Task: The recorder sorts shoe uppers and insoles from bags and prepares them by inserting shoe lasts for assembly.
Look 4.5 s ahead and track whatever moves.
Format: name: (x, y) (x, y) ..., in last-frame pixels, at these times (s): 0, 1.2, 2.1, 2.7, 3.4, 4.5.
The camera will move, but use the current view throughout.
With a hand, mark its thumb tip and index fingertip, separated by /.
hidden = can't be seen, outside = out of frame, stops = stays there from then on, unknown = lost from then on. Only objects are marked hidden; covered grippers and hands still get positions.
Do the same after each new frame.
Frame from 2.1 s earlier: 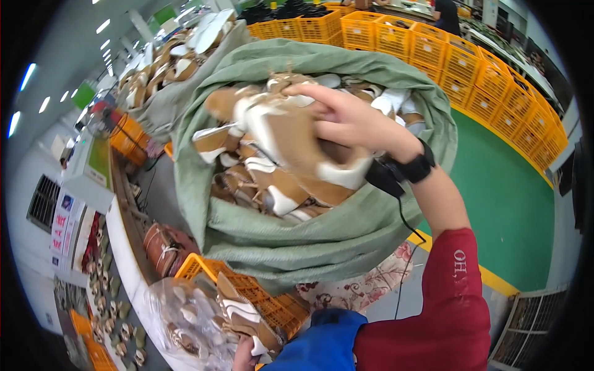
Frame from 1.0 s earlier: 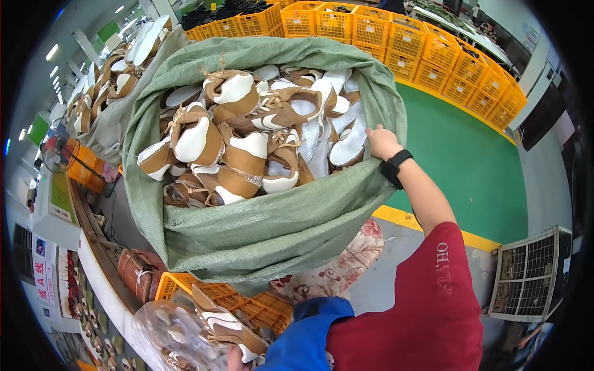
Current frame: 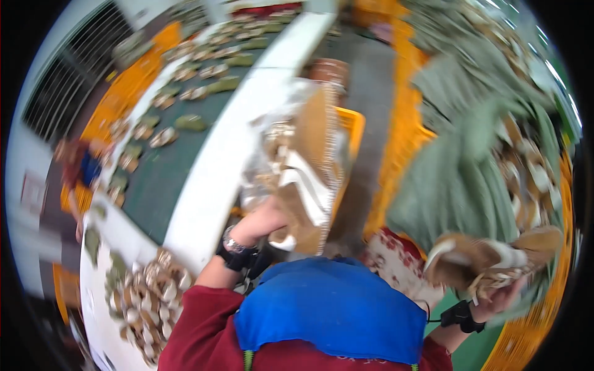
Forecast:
brown and white shoe upper: (295, 181) (184, 220) (186, 199) stops
brown and white shoe upper: (314, 167) (196, 198) (203, 185) stops
brown and white shoe upper: (473, 264) (219, 184) (211, 165) stops
brown and white shoe upper: (515, 258) (229, 165) (218, 147) stops
green plastic shoe last: hidden (113, 256) (113, 256) (119, 257) (138, 192) (156, 190)
left hand: (293, 219)/(299, 205) (207, 218)/(209, 204) (156, 195)/(153, 185) (130, 264)/(130, 271) (139, 224)/(134, 220) (178, 299)/(169, 294)
right hand: (518, 281)/(519, 259) (223, 152)/(226, 143) (243, 165)/(234, 144) (251, 168)/(239, 144) (224, 155)/(217, 143) (168, 197)/(172, 191)

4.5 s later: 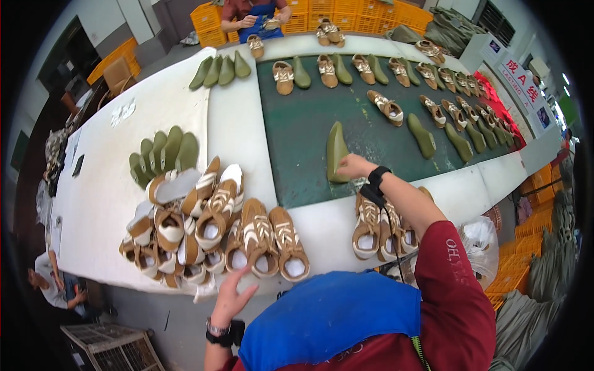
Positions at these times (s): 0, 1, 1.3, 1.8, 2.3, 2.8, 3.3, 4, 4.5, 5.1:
brown and white shoe upper: (367, 225) (367, 225) (367, 225) (367, 225) (367, 225) (367, 225) (364, 208) (366, 216) (372, 227) (373, 220)
green plastic shoe last: (337, 153) (369, 147) (391, 152) stops
green plastic shoe last: (187, 152) (187, 152) (187, 152) (189, 150) (261, 122) (336, 154) (351, 152) stops
left hand: (257, 287)/(248, 268) (244, 311)/(246, 311) (261, 310)/(260, 310) (246, 335)/(245, 333) (222, 312)/(221, 308) (240, 304)/(238, 296) (352, 245)/(354, 231) (352, 222)/(349, 211) (357, 228)/(360, 211) (353, 226)/(372, 211)
right hand: (338, 173)/(342, 168) (377, 151)/(378, 151) (281, 112)/(281, 103) (176, 177)/(179, 172) (259, 133)/(258, 131) (339, 174)/(332, 169) (399, 248)/(394, 244) (368, 227)/(370, 209) (382, 230)/(376, 220) (382, 225)/(380, 217)

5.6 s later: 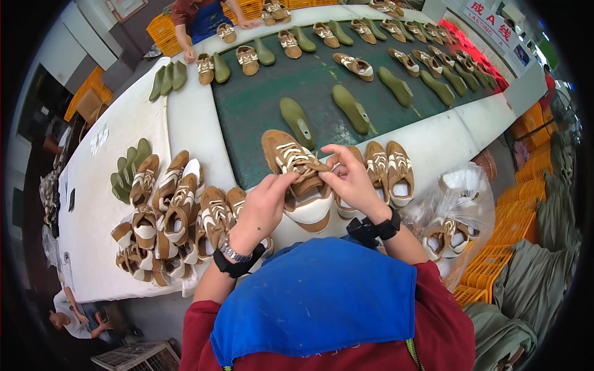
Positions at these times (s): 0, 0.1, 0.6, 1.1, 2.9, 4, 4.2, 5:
brown and white shoe upper: (299, 180) (298, 181) (449, 135) (317, 44) (323, 74) stops
brown and white shoe upper: (353, 162) (353, 162) (353, 162) (353, 162) (299, 182) (298, 176) (286, 183) (275, 154)
left hand: (281, 193)/(295, 181) (280, 182)/(282, 154) (279, 219)/(280, 201) (270, 220)/(272, 209) (280, 188)/(267, 168) (281, 205)/(286, 204) (261, 205)/(270, 200) (249, 173)/(248, 162)
right hand: (327, 174)/(325, 154) (325, 187)/(320, 158) (466, 145)/(453, 134) (322, 57)/(321, 52) (294, 191)/(286, 183) (309, 179)/(314, 165) (300, 181)/(301, 167) (270, 211)/(263, 195)

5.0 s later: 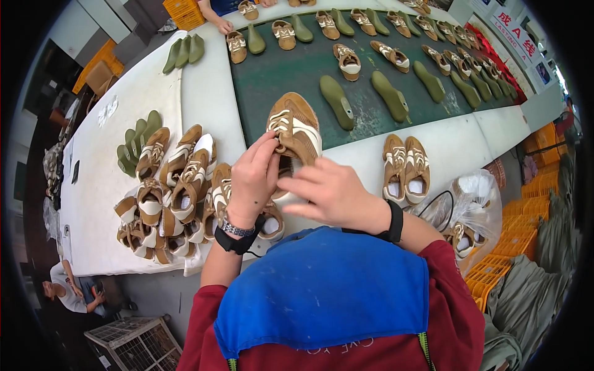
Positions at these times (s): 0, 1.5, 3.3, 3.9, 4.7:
brown and white shoe upper: (293, 137) (318, 70) stops
brown and white shoe upper: (394, 168) (394, 168) (394, 168) (394, 168) (334, 150)
left hand: (274, 154)/(275, 141) (256, 239)/(249, 220) (308, 219)/(313, 200) (328, 218)/(334, 203) (338, 169)/(335, 148)
right hand: (295, 197)/(290, 179) (260, 56)/(251, 57) (367, 151)/(363, 147) (378, 203)/(367, 198) (354, 174)/(356, 171)

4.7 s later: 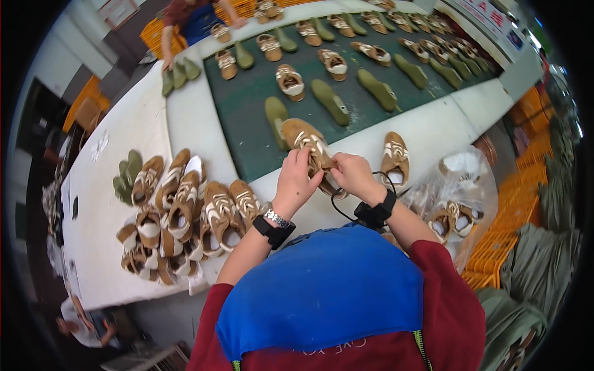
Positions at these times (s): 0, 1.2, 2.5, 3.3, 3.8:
brown and white shoe upper: (311, 153) (303, 151) (294, 155) (262, 99) (251, 96)
left hand: (316, 169)/(309, 150) (290, 153)/(281, 126) (273, 168)/(281, 163) (250, 218)/(245, 205) (256, 235)/(250, 221)
right hand: (334, 172)/(335, 169) (308, 158)/(305, 137) (309, 150)/(308, 132) (271, 110)/(269, 103) (264, 111)/(257, 104)

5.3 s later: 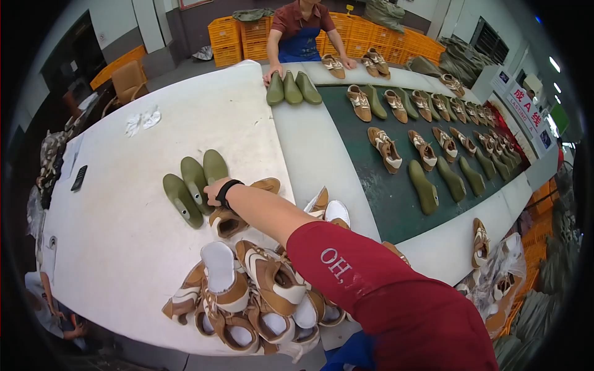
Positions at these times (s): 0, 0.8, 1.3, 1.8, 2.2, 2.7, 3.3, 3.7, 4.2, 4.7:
brown and white shoe upper: (480, 243) (480, 243) (480, 243) (494, 246) (499, 220) (464, 250) (488, 239) (488, 241) (479, 246) (469, 256)
green plastic shoe last: (215, 170) (394, 204) (420, 205) stops
left hand: (296, 365)/(289, 359) (317, 352)/(308, 344) (422, 318)/(421, 307) (461, 288)/(464, 279) (451, 282)/(452, 269) (466, 251)/(447, 234) (469, 256)/(473, 240) (471, 248)/(471, 240) (462, 255)/(471, 243) (451, 267)/(458, 260)
right hand: (211, 202)/(210, 197) (384, 211)/(381, 212) (432, 226)/(425, 220) (483, 247)/(491, 238) (491, 232)/(500, 219) (477, 269)/(483, 248) (476, 252)/(485, 235) (481, 245)/(485, 236) (471, 258)/(471, 259) (470, 252)/(472, 241)

